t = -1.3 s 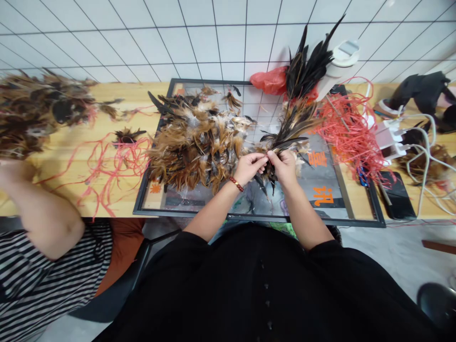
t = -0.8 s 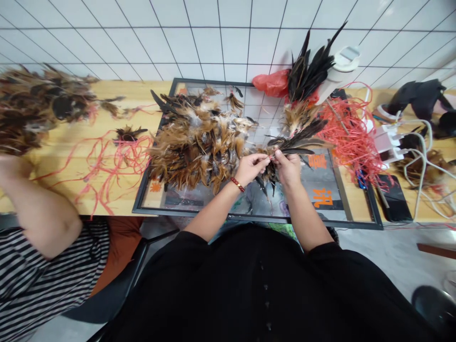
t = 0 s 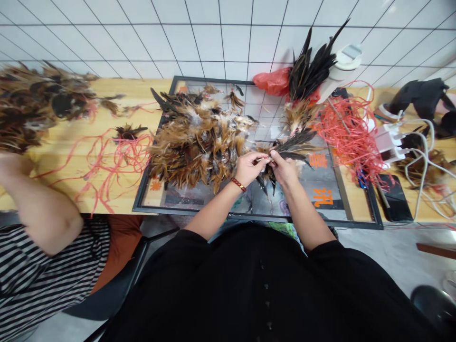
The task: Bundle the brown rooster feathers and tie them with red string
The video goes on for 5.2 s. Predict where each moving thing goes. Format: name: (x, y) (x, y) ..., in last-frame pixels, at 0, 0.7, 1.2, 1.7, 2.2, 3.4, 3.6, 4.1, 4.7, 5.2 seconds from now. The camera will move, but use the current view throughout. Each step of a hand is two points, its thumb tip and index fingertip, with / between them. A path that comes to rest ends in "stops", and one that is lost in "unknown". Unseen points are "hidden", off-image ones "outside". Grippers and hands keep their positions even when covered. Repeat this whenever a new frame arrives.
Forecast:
bunch of long dark feathers: (292, 148) (292, 150) (293, 140) (290, 137) (280, 120) (245, 100) stops
left hand: (272, 159)/(268, 158) (269, 154)/(261, 139) (272, 153)/(271, 165) (276, 160)/(273, 167) (270, 159)/(270, 166) (262, 159)/(267, 159) (263, 158)/(267, 158) (264, 159)/(268, 159) (262, 156)/(265, 155) (260, 154)/(263, 153)
right hand: (271, 151)/(273, 152) (269, 151)/(270, 157) (280, 146)/(281, 158) (277, 147)/(281, 155) (266, 138)/(274, 148) unknown

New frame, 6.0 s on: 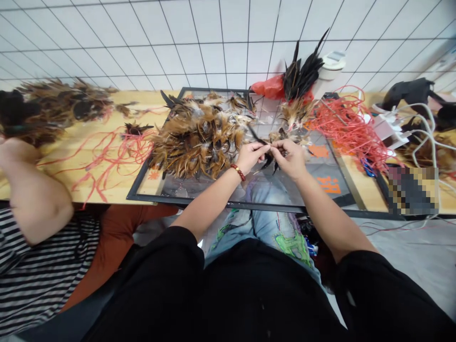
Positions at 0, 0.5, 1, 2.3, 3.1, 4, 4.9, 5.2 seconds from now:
small bunch of dark and brown feathers: (259, 139) (247, 138) (258, 136) (276, 148) (264, 132) (265, 131) (249, 125) (247, 127)
left hand: (270, 146)/(269, 151) (263, 138)/(258, 144) (265, 143)/(264, 144) (274, 158)/(271, 160) (269, 147)/(267, 150) (269, 147)/(267, 148) (258, 136)/(256, 139) (257, 137)/(256, 139)
right hand: (272, 148)/(271, 150) (270, 156)/(271, 156) (279, 149)/(277, 151) (282, 147)/(278, 146) (278, 151)/(272, 151) (279, 143)/(281, 149) (286, 144)/(290, 150) (279, 145)/(282, 147)

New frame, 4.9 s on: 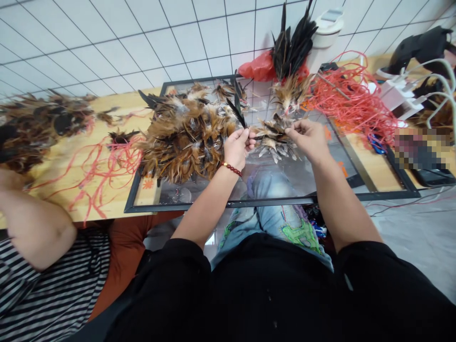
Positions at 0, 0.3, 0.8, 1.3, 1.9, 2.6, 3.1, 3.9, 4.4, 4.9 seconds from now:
small bunch of dark and brown feathers: (239, 116) (236, 118) (261, 117) (264, 121) (266, 126) (244, 113) (217, 114) (210, 115) (251, 116) (261, 125)
left hand: (250, 127)/(249, 131) (249, 127)/(248, 130) (269, 135)/(263, 140) (273, 139)/(266, 145) (272, 142)/(267, 145) (261, 130)/(260, 132) (235, 119)/(237, 123) (228, 118)/(229, 124) (262, 136)/(258, 140) (270, 143)/(267, 148)
right hand: (282, 131)/(287, 137) (275, 133)/(278, 134) (289, 122)/(295, 129) (285, 120)/(285, 125) (273, 130)/(278, 140) (278, 129)/(283, 135) unknown

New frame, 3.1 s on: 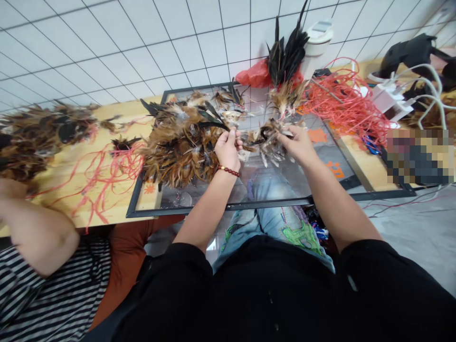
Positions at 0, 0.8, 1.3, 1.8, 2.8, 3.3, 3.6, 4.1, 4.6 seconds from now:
small bunch of dark and brown feathers: (216, 120) (209, 121) (248, 121) (259, 130) (248, 124) (252, 126) (257, 129) (246, 125) (245, 125)
left hand: (234, 125)/(235, 128) (227, 123)/(228, 129) (260, 140)/(256, 144) (268, 147)/(264, 152) (261, 137)/(255, 145) (266, 139)/(262, 143) (271, 145)/(266, 150) (261, 136)/(258, 139) (262, 134)/(257, 139)

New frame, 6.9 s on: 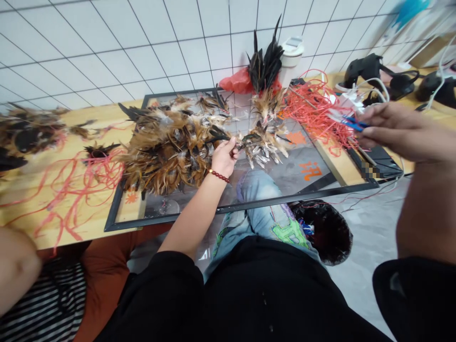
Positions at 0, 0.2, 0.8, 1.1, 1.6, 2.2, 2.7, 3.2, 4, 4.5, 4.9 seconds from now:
small bunch of dark and brown feathers: (220, 136) (220, 137) (221, 138) (218, 139) (223, 141) (224, 141) (224, 141) (223, 141) (232, 139) stops
blue thread snips: hidden (298, 131) (271, 125) (253, 139) (249, 142) (250, 144) (250, 143) (251, 141) (311, 132) (326, 144) (326, 144)
left hand: (240, 133)/(232, 144) (240, 134)/(233, 145) (241, 135)/(235, 145) (236, 134)/(233, 142) (241, 134)/(238, 143) (242, 136)/(240, 144) (242, 137)/(239, 144) (245, 137)/(241, 144) (257, 146)/(252, 151) (250, 141)/(244, 148) (252, 142)/(248, 147)

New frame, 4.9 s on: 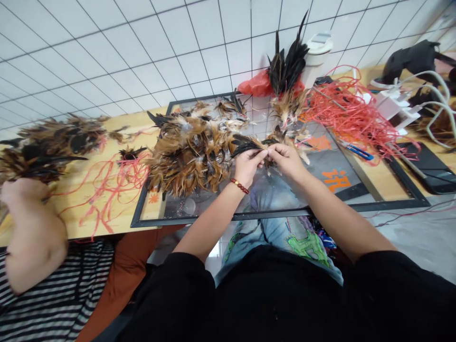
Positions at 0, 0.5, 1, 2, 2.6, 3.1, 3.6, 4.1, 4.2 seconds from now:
small bunch of dark and brown feathers: (247, 144) (249, 141) (261, 146) (274, 162) (270, 150) (256, 164) stops
left hand: (271, 147)/(266, 151) (268, 145)/(266, 152) (278, 159)/(271, 166) (270, 145)/(271, 147) (260, 139)/(259, 147) stops
right hand: (265, 149)/(268, 159) (268, 154)/(270, 158) (267, 159)/(258, 154) (270, 152)/(270, 164) (286, 139)/(285, 149) (319, 138)/(320, 143) (306, 137)/(307, 145) (350, 141)/(343, 136) (343, 143)/(340, 139)

